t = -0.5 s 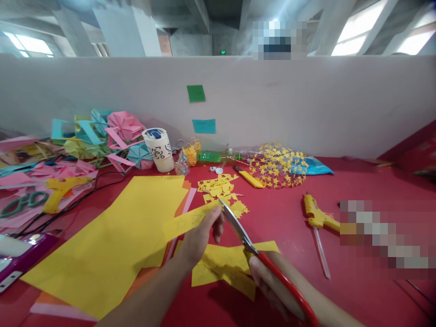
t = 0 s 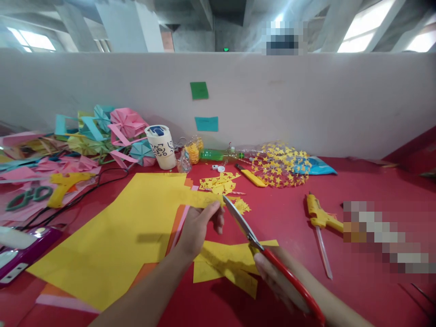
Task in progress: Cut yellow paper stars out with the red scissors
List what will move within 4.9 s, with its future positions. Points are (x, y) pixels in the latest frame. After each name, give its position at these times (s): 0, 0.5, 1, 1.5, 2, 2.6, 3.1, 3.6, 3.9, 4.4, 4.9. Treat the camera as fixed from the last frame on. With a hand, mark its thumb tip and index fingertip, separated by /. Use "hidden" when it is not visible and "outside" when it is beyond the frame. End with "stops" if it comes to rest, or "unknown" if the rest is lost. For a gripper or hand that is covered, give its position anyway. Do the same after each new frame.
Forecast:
yellow paper strip: (198, 198) (199, 182) (201, 180) (209, 176) (211, 176) (213, 177) (214, 177) (214, 178) (213, 179) (214, 180) (217, 181)
left hand: (218, 202)/(222, 217) (216, 199)/(218, 209) (215, 201)/(216, 208) (216, 198)/(217, 207) (217, 200)/(217, 209) (216, 202)/(216, 209) (216, 202)/(216, 209) (216, 202)/(216, 210) (216, 202)/(216, 210) (216, 203)/(215, 211) (214, 205)/(212, 212)
right hand: (248, 250)/(267, 274) (250, 253)/(266, 274) (252, 252)/(266, 274) (248, 252)/(266, 274) (252, 254)/(267, 275) (251, 261)/(271, 283) (253, 255)/(270, 278) (251, 256)/(267, 277) (254, 256)/(270, 277) (250, 257)/(271, 279) (249, 264)/(268, 279)

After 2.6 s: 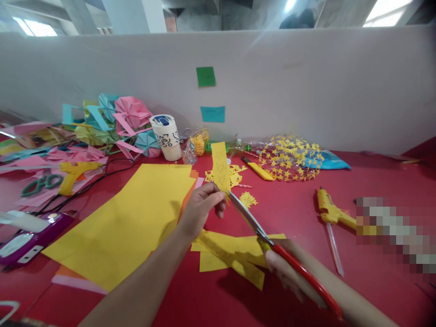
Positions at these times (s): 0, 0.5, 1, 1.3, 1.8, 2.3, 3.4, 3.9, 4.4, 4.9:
yellow paper strip: (221, 168) (221, 168) (221, 169) (221, 170) (221, 171) (225, 172) (210, 168) (205, 178) stops
left hand: (224, 194)/(223, 201) (223, 194)/(223, 201) (223, 194)/(223, 202) (223, 194)/(223, 201) (223, 195)/(221, 203) (221, 197)/(219, 203) (222, 194)/(221, 200) (227, 196)/(228, 208) stops
right hand: (260, 254)/(280, 277) (262, 249)/(278, 271) (260, 249)/(276, 271) (264, 249)/(278, 271) (259, 250)/(280, 273) (257, 257)/(277, 273) (261, 251)/(276, 270) (259, 252)/(265, 273) (259, 252)/(269, 273) (255, 249)/(271, 270)

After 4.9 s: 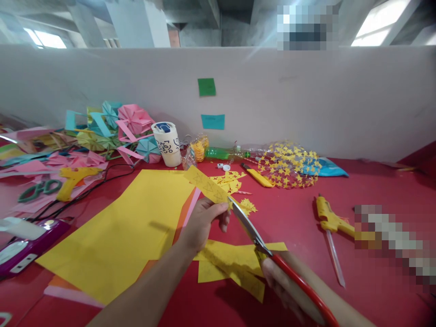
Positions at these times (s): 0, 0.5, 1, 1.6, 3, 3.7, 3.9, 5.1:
yellow paper strip: (208, 186) (219, 176) (224, 176) (247, 174) (254, 195) (258, 204) (257, 203) (259, 197)
left hand: (227, 204)/(228, 216) (224, 198)/(225, 208) (224, 200)/(223, 209) (224, 198)/(229, 205) (223, 202)/(222, 210) stops
right hand: (255, 258)/(271, 280) (255, 257)/(273, 282) (258, 261)/(272, 286) (257, 256)/(275, 274) (262, 266)/(273, 287) (261, 262)/(274, 281) (261, 263)/(276, 282) (263, 258)/(279, 278)

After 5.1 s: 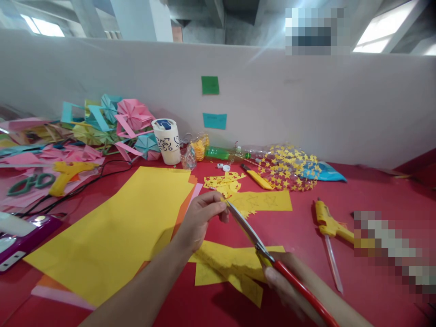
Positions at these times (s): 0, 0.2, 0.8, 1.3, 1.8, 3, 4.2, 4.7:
yellow paper strip: (261, 201) (260, 202) (259, 201) (258, 204) (257, 205) (239, 185) (232, 187) (236, 190)

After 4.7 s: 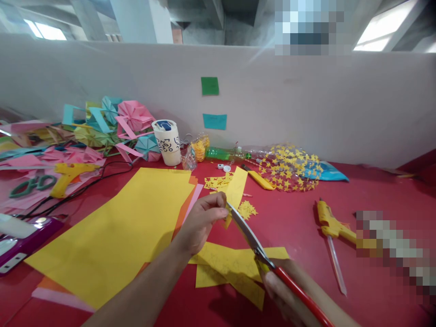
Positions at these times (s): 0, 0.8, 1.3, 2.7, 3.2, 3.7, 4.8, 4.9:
red-handled scissors: (275, 270) (292, 247) (307, 238) (285, 250) (284, 258) stops
yellow paper strip: (236, 190) (249, 263) (277, 273) (237, 217) (235, 226) (230, 226) (226, 219) (226, 219)
small yellow paper star cutout: hidden (227, 220) (247, 225) hidden hidden hidden hidden hidden
left hand: (229, 211)/(221, 215) (229, 219)/(224, 222) (249, 220)/(246, 223) (237, 204)/(237, 203) (238, 208)/(238, 205) (239, 207)/(237, 212) (238, 207)/(238, 216) (238, 207)/(237, 217)
right hand: (256, 277)/(277, 293) (269, 247)/(278, 263) (274, 252)/(282, 245) (269, 258)/(283, 264) (269, 265)/(285, 278) (271, 261)/(283, 282) stops

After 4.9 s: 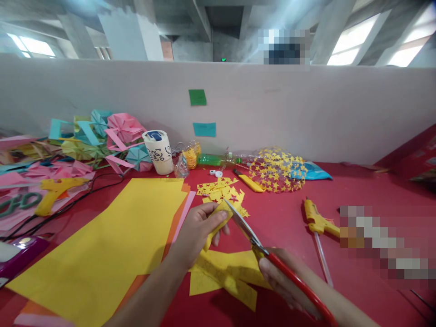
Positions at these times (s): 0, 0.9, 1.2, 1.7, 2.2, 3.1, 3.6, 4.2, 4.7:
yellow paper strip: (216, 223) (214, 223) (213, 224) (218, 229) (231, 230) (227, 230) (220, 227) (213, 218) (200, 218)
left hand: (226, 211)/(226, 221) (224, 213)/(224, 221) (224, 213)/(224, 222) (226, 213)/(226, 225) (228, 215)/(224, 232) (226, 215)/(228, 224) (222, 212)/(220, 220) (230, 217)/(236, 238) (219, 208)/(225, 226)
right hand: (256, 259)/(274, 280) (255, 264)/(268, 283) (254, 262)/(273, 280) (253, 262)/(271, 279) (254, 259)/(266, 284) (256, 262)/(273, 283) (255, 256)/(275, 277) (252, 256)/(267, 275) (251, 260)/(265, 278)

